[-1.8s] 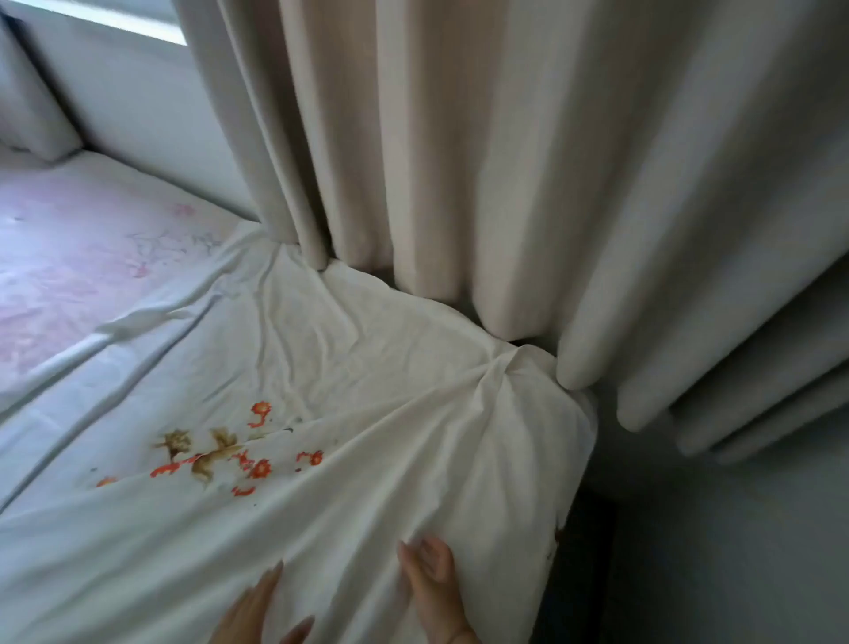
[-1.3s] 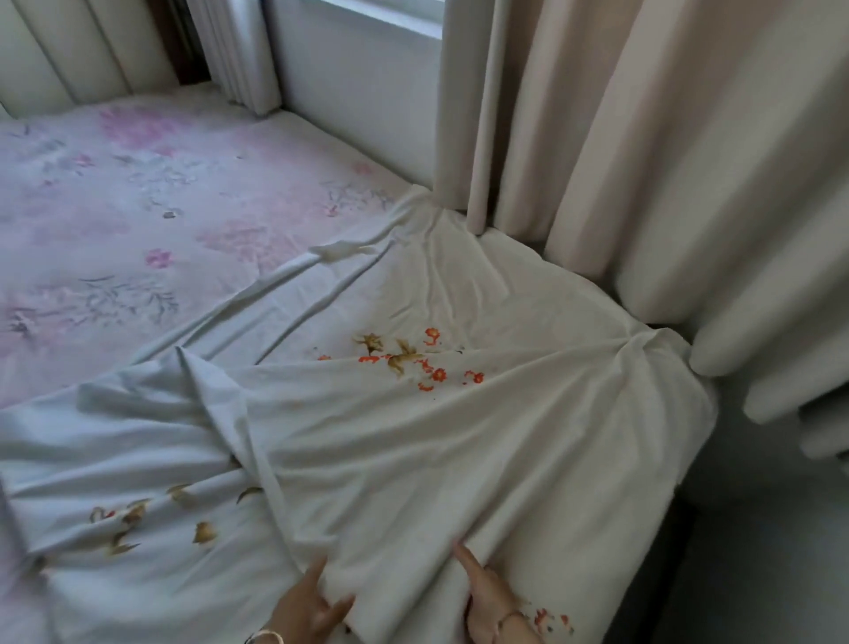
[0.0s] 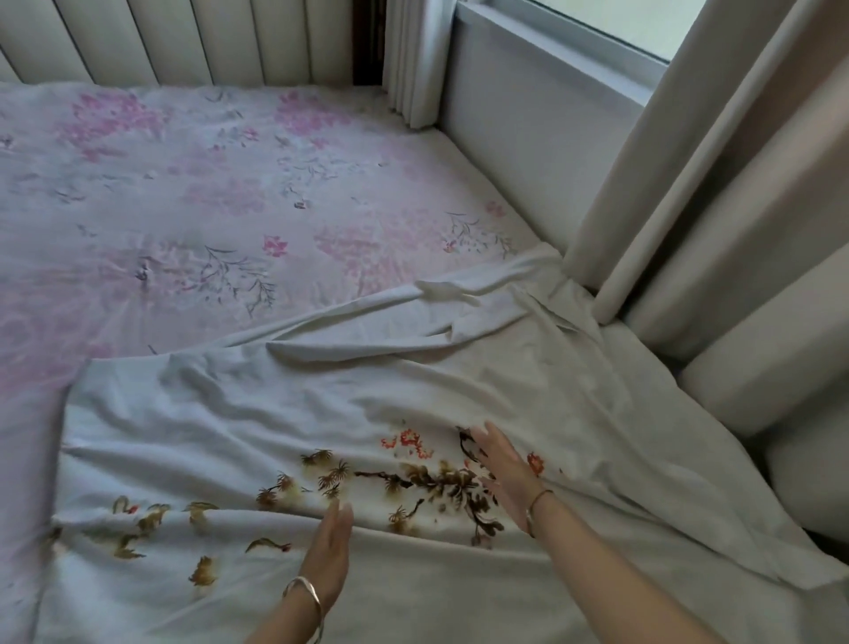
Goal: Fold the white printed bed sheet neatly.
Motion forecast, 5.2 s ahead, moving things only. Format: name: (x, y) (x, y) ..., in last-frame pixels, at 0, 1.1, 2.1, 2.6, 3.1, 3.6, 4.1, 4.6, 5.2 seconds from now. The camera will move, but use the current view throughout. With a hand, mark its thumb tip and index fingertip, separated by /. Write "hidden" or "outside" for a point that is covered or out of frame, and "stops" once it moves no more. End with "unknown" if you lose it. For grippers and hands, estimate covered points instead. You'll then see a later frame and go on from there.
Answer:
white printed bed sheet: (411, 465) (411, 465) (411, 465) (411, 465) (411, 465) (411, 465) outside outside hidden
left hand: (348, 509)/(340, 495) (481, 376)/(443, 374) outside outside outside outside outside outside unknown
right hand: (475, 429)/(479, 420) (549, 360)/(542, 356) outside/(245, 636) outside outside outside outside outside unknown

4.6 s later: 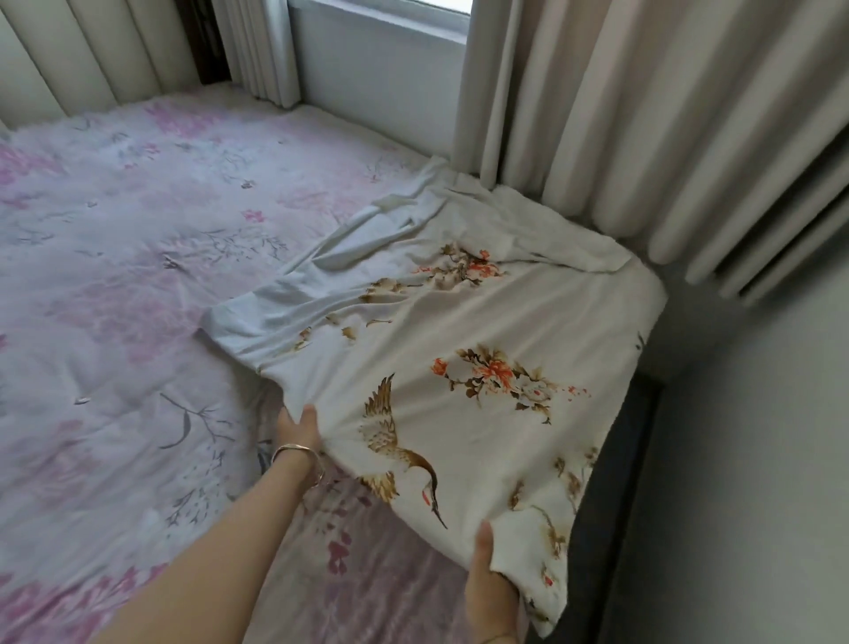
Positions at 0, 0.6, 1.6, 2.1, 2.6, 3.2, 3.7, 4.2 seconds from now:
white printed bed sheet: (458, 339) (374, 464) outside outside outside (243, 640) (109, 624) (37, 574)
left hand: (307, 406)/(294, 401) outside outside outside outside outside outside outside
right hand: (486, 501)/(529, 500) outside unknown

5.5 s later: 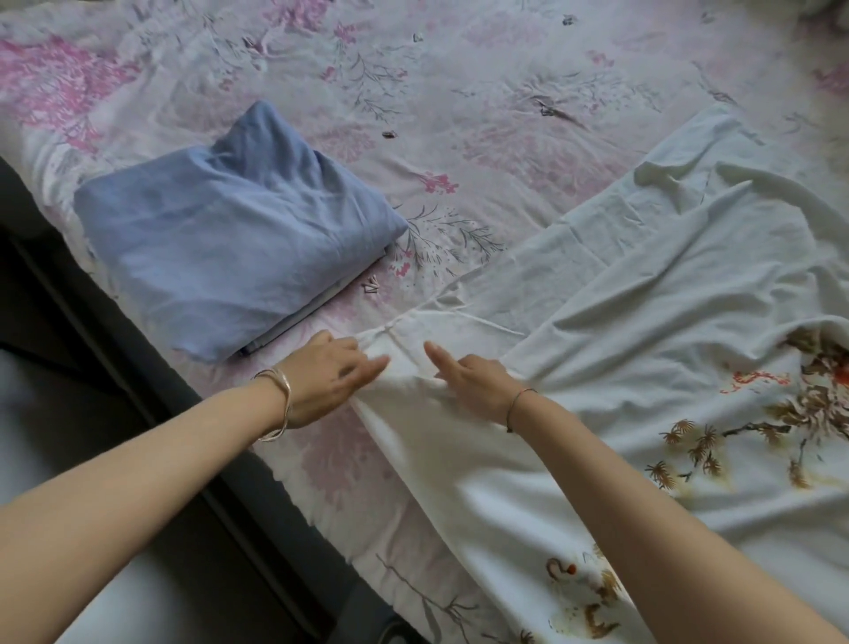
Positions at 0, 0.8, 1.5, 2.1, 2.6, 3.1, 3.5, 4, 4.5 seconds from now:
white printed bed sheet: (677, 385) (637, 377) (696, 439) (674, 442) (680, 391) stops
left hand: (383, 365)/(357, 385) (305, 357)/(291, 386) (536, 507)/(532, 458) outside outside outside outside outside outside
right hand: (428, 347)/(433, 398) (448, 420)/(445, 419) outside outside outside outside outside outside outside

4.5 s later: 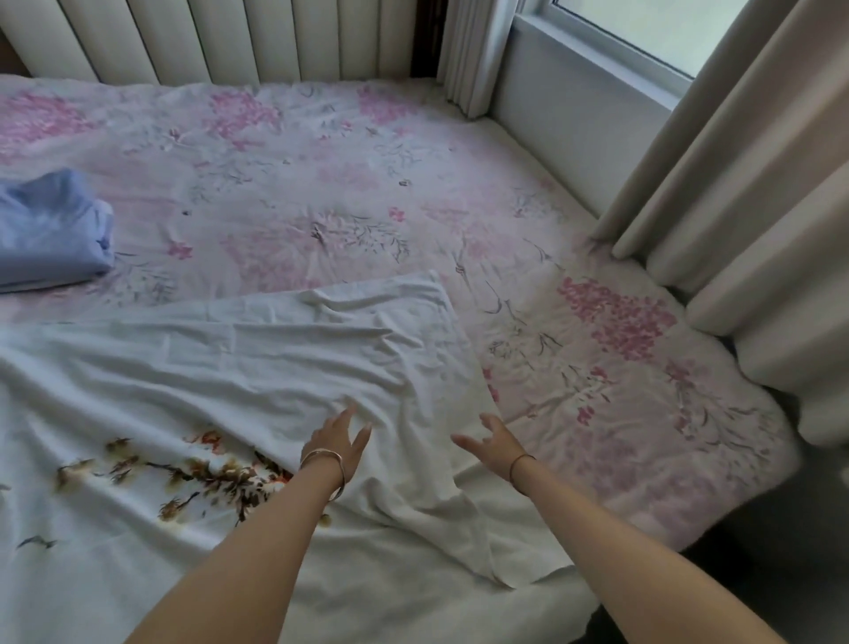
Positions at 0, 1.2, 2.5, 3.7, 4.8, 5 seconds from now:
white printed bed sheet: (225, 451) (295, 387) (320, 387) (293, 443) (294, 441) (298, 429)
left hand: (369, 423)/(353, 402) (411, 349)/(388, 358) (434, 337)/(410, 323) (456, 415)/(438, 402) (456, 388)/(439, 376) (445, 350)/(419, 334)
right hand: (447, 433)/(478, 411) (414, 304)/(414, 299) (440, 312)/(443, 316) (480, 412)/(483, 418) (458, 319)/(452, 339) (443, 302)/(438, 319)

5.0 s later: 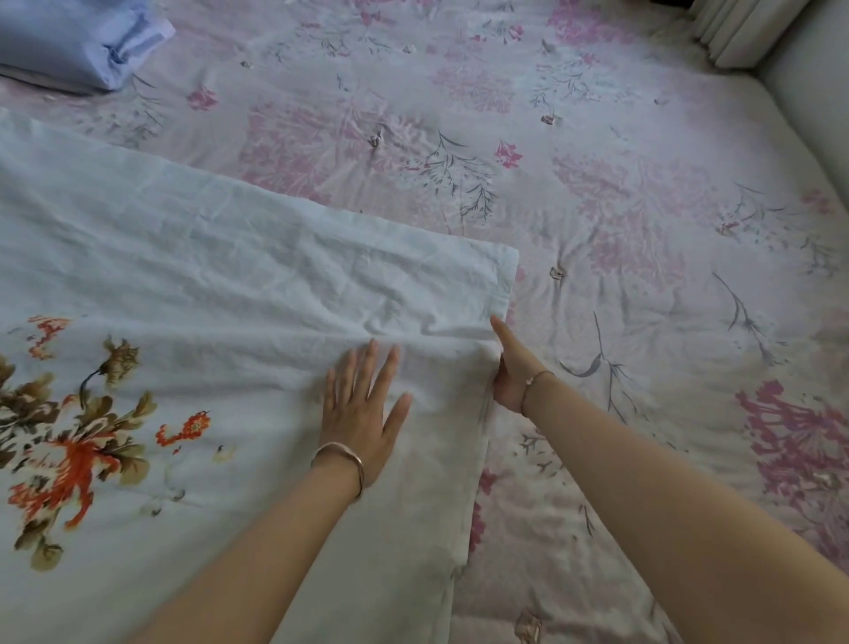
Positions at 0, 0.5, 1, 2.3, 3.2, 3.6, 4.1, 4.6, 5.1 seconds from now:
white printed bed sheet: (212, 385) (246, 359) (251, 357) outside stops
left hand: (403, 400)/(386, 343) (420, 344)/(410, 309) (429, 345)/(425, 307) unknown
right hand: (481, 309)/(466, 334) (491, 253)/(491, 255) (468, 277)/(491, 250) unknown

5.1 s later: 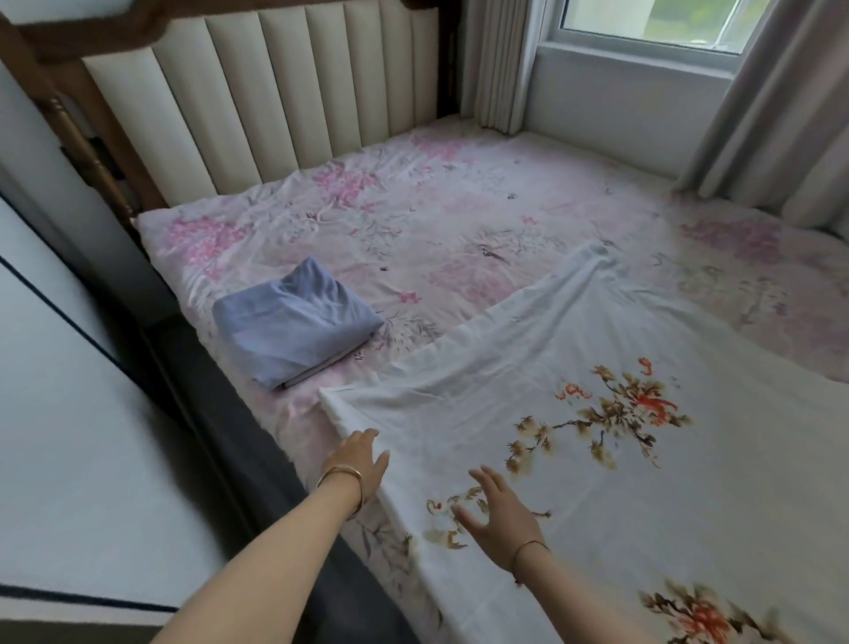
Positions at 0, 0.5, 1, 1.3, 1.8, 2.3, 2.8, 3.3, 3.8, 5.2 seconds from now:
white printed bed sheet: (624, 465) (624, 465) (549, 400) (567, 411) (586, 448) (586, 448) (604, 486) (619, 502) (567, 442) (571, 417)
left hand: (387, 446)/(376, 425) (384, 390)/(375, 372) (423, 391)/(430, 374) (402, 374)/(397, 371) (485, 441)/(479, 428) outside outside outside outside (398, 394)/(414, 403)
right hand: (448, 500)/(467, 464) (441, 446)/(458, 421) (439, 404)/(450, 397) (440, 417)/(448, 403) (563, 518)/(591, 508) outside outside outside outside (454, 362)/(455, 366)

